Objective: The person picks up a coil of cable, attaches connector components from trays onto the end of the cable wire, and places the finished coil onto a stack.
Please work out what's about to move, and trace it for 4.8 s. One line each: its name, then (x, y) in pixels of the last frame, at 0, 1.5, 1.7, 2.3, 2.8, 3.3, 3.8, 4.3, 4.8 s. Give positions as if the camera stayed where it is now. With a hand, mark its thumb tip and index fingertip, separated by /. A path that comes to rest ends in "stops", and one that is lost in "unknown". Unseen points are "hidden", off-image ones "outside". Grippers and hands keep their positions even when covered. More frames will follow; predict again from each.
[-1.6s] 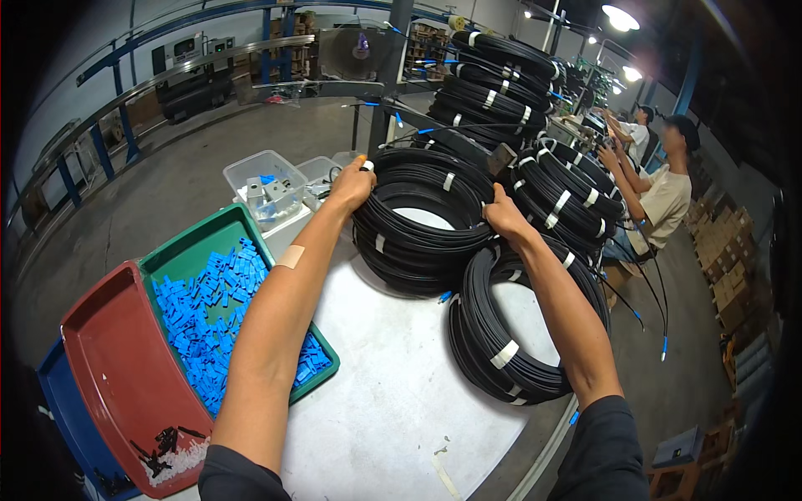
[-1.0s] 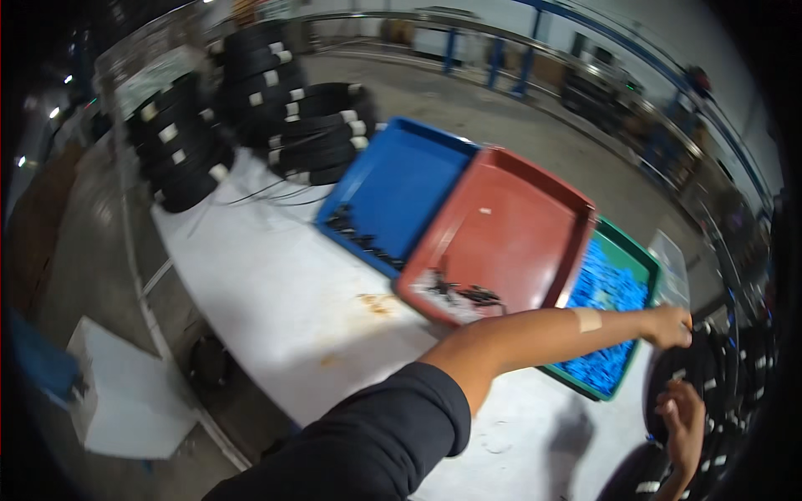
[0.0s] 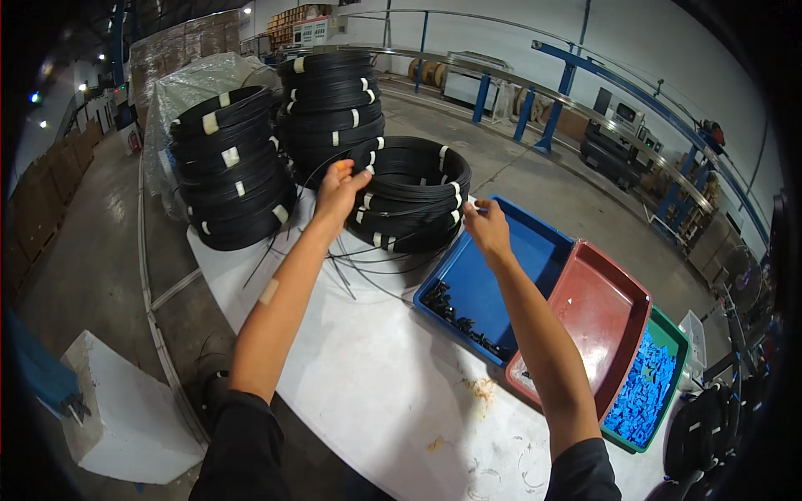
black cable coil with white tape: (411, 169) (481, 500) outside outside outside outside (486, 495) (483, 496) (485, 489)
left hand: (366, 170)/(351, 161) (415, 475)/(458, 425) (452, 471)/(499, 427) (460, 479)/(471, 420) outside/(400, 467) (437, 490)/(460, 449) (470, 449)/(507, 421) (478, 442)/(512, 419) (462, 425)/(473, 396)
right hand: (463, 203)/(472, 207) outside/(571, 499) outside outside (528, 443)/(543, 421) (552, 415)/(558, 411) (543, 390)/(555, 376) (525, 386)/(527, 382) (530, 405)/(525, 395)

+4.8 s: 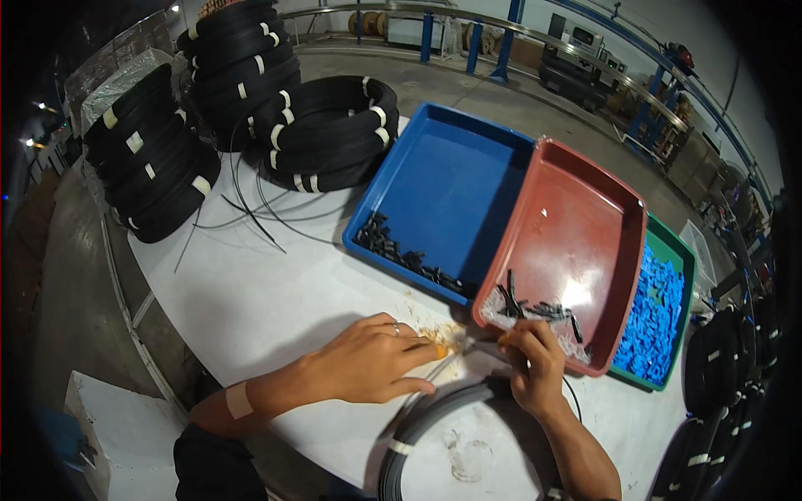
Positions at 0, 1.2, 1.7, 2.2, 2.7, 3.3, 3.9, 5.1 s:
black cable coil with white tape: (474, 466) (478, 437) (473, 469) (474, 469) (480, 476) (494, 471) stops
small black connector boot: hidden hidden (504, 264) (540, 331) (543, 342) (544, 361) (544, 365) (582, 347)
left hand: (428, 390)/(437, 350) (385, 240)/(390, 236) (511, 273)/(504, 263) (540, 338)/(535, 325) (540, 350)/(541, 336) (541, 372)/(540, 354) (540, 374)/(540, 361) (503, 427)/(531, 399)
right hand: (515, 352)/(505, 341) (509, 370)/(496, 350) (514, 341)/(512, 318) (541, 348)/(546, 330) (577, 356)/(583, 353) (568, 371)/(574, 364) (566, 376)/(572, 369) (585, 359)/(587, 339)

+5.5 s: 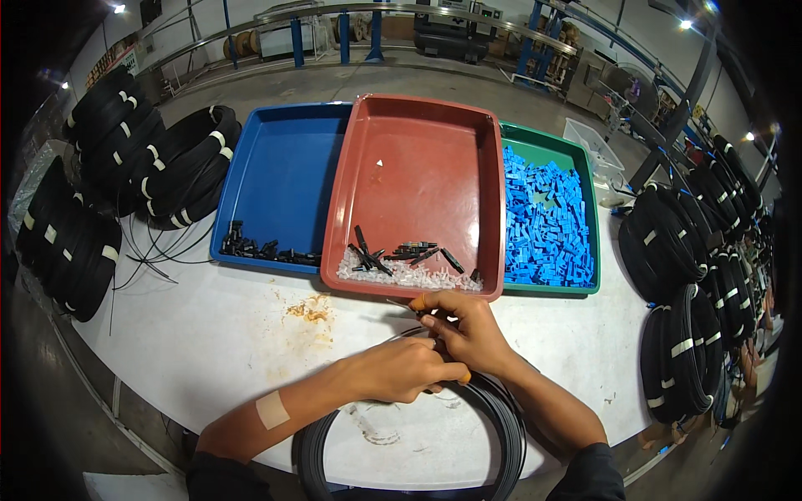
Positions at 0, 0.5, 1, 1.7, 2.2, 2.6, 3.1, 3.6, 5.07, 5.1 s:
black cable coil with white tape: (411, 441) (411, 441) (409, 436) (408, 426) (408, 423) (408, 430) stops
small black connector boot: (444, 296) (429, 322) (424, 322) (422, 322) (426, 316) (426, 316) (439, 305) hidden hidden hidden
black connector body: hidden hidden hidden hidden hidden hidden (397, 269) (407, 302) (421, 321) (421, 321)
left hand: (437, 391)/(457, 380) (428, 322)/(421, 312) (406, 319)/(410, 314) (403, 246)/(411, 238) (411, 252)/(413, 247) (422, 252)/(421, 241) (396, 284)/(402, 264) (405, 311)/(406, 283) (425, 330)/(424, 316) (427, 330)/(424, 317)
right hand: (423, 317)/(415, 303) (442, 323)/(438, 312) (446, 335)/(434, 318) (441, 336)/(435, 319) (441, 330)/(439, 317) (443, 327)/(440, 311) (445, 307)/(448, 303) (439, 329)/(439, 321) (434, 325)/(439, 321) (434, 325)/(439, 321)

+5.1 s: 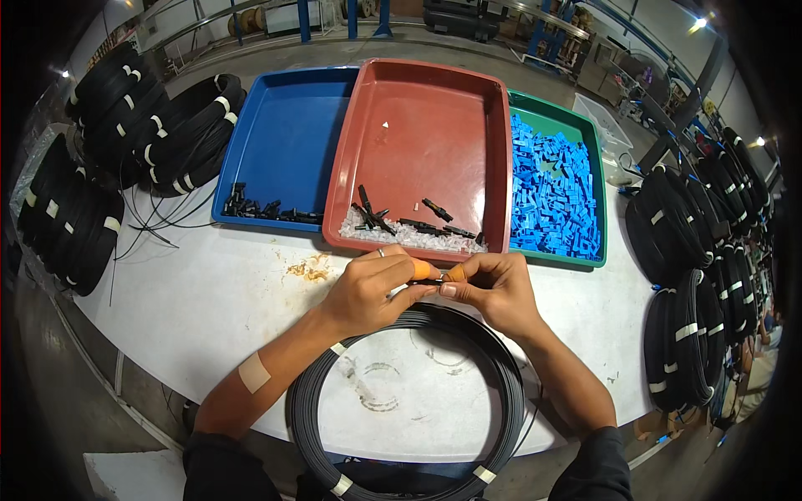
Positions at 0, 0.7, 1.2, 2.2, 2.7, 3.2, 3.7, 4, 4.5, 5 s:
black connector body: (425, 281) (425, 294) (416, 276) (420, 285) (420, 276) (433, 284) (439, 294) (440, 289) (442, 291) (433, 273)
left hand: (431, 291)/(429, 277) (428, 300)/(427, 291) (423, 285)/(418, 272) (431, 296)/(427, 277) (425, 286)/(426, 270) (426, 296)/(427, 289) (425, 303)/(432, 303) (426, 293)/(424, 288) (421, 300)/(422, 295) (416, 282)/(415, 262)
right hand: (439, 286)/(444, 283) (441, 296)/(445, 296) (459, 284)/(461, 265) (450, 286)/(446, 277) (452, 281)/(450, 271) (440, 292)/(446, 278) (441, 302)/(442, 289) (446, 287)/(449, 279) (445, 293)/(450, 280) (453, 283)/(451, 267)

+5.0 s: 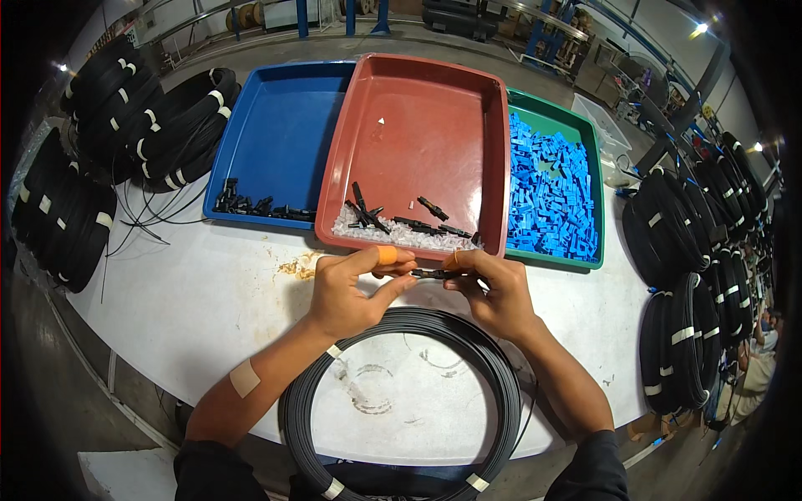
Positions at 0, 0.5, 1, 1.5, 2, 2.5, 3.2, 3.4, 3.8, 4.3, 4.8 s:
black connector body: (429, 273) (424, 280) (425, 274) (428, 279) (426, 281) (422, 289) (423, 287) (423, 287) (423, 286) (424, 283) (435, 273)
small translucent plastic cap: hidden hidden hidden hidden hidden hidden hidden hidden hidden (423, 232) (409, 265)
left hand: (410, 282)/(410, 261) (409, 282)/(408, 263) (411, 281)/(408, 259) (407, 279)/(409, 259) (396, 226)/(397, 214) (422, 246)/(431, 243) (439, 237)/(449, 238) (447, 239)/(459, 240) (444, 241)/(444, 239) (421, 222)/(417, 217) (402, 265)/(407, 248)
right hand: (448, 283)/(447, 267) (464, 292)/(430, 278) (462, 287)/(437, 270) (463, 289)/(435, 269) (450, 292)/(446, 277) (442, 300)/(442, 286) (441, 297)/(441, 284) (441, 298)/(441, 285) (442, 297)/(440, 284) (441, 292)/(441, 279) (453, 283)/(452, 269)

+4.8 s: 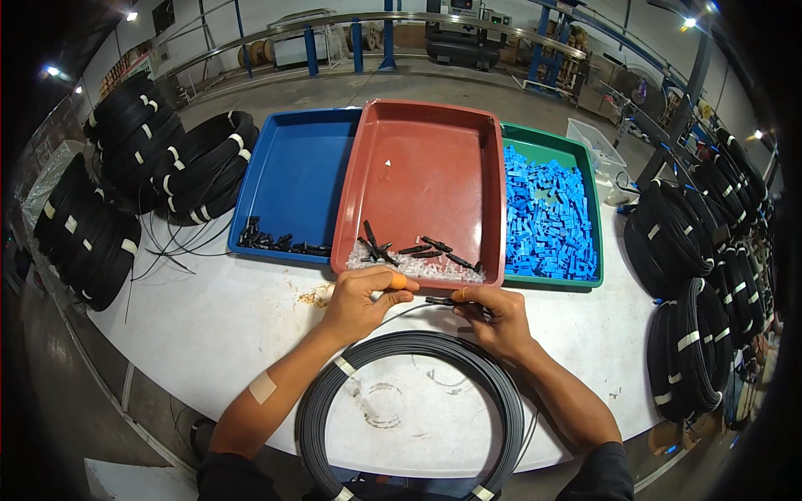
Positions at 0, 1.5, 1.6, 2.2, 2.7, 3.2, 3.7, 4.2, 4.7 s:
black cable coil with white tape: (410, 422) (409, 420) (409, 420) (410, 421) (410, 420) (419, 415) (431, 405) (419, 416) (412, 420)
black connector body: (440, 301) (435, 317) (435, 318) (439, 313) (436, 314) (426, 320) (416, 325) (420, 322) (437, 309)
small translucent plastic cap: (415, 294) (417, 315) (416, 315) (421, 309) (421, 315) (412, 320) (402, 324) (405, 322) (422, 309)
blue connector housing: hidden hidden hidden hidden hidden hidden hidden (547, 231) (419, 274)
left hand: (409, 294)/(413, 279) (405, 308)/(412, 290) (404, 306)/(421, 284) (417, 311)/(409, 286) (414, 313)/(409, 273) (488, 290)/(497, 269) (533, 244)/(546, 246) (546, 240)/(545, 229) (416, 281)/(416, 265)
right hand: (457, 309)/(455, 296) (459, 326)/(455, 319) (458, 325)/(453, 318) (464, 320)/(458, 314) (448, 320)/(447, 311) (434, 328)/(435, 316) (432, 330)/(431, 322) (433, 327)/(432, 316) (451, 316)/(449, 302)

